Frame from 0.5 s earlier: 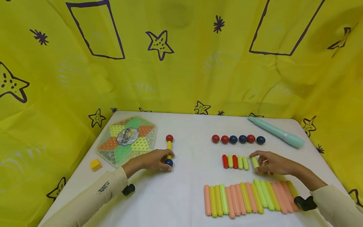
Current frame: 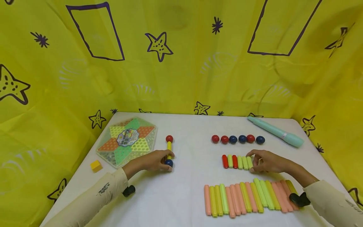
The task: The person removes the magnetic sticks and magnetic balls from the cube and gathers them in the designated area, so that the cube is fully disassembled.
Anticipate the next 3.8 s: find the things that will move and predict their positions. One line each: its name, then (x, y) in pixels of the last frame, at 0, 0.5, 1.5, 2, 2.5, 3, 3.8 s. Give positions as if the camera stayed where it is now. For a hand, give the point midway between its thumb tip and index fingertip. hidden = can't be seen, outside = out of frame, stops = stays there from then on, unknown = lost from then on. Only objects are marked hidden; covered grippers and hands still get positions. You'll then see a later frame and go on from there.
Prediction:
red magnetic ball: (169, 139) (169, 139) (169, 139) (170, 138) (177, 136) (202, 132) (207, 139)
right hand: (251, 164) (251, 155) (173, 140) (171, 142) (178, 137) (202, 133) (208, 141)

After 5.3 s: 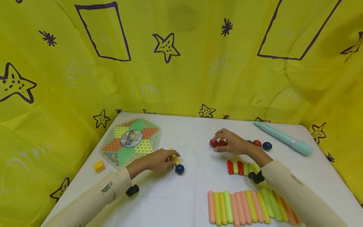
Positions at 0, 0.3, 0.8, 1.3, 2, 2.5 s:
long yellow magnetic stick: (175, 158) (178, 161) (181, 160) (186, 160) (194, 171) (191, 176)
dark blue magnetic ball: (180, 169) (182, 168) (190, 163) (201, 163) (209, 171) (241, 166)
left hand: (180, 161) (181, 162) (185, 164) (195, 165) (201, 174) (198, 177)
right hand: (216, 147) (212, 153) (209, 163) (203, 164) (209, 174) (241, 168)

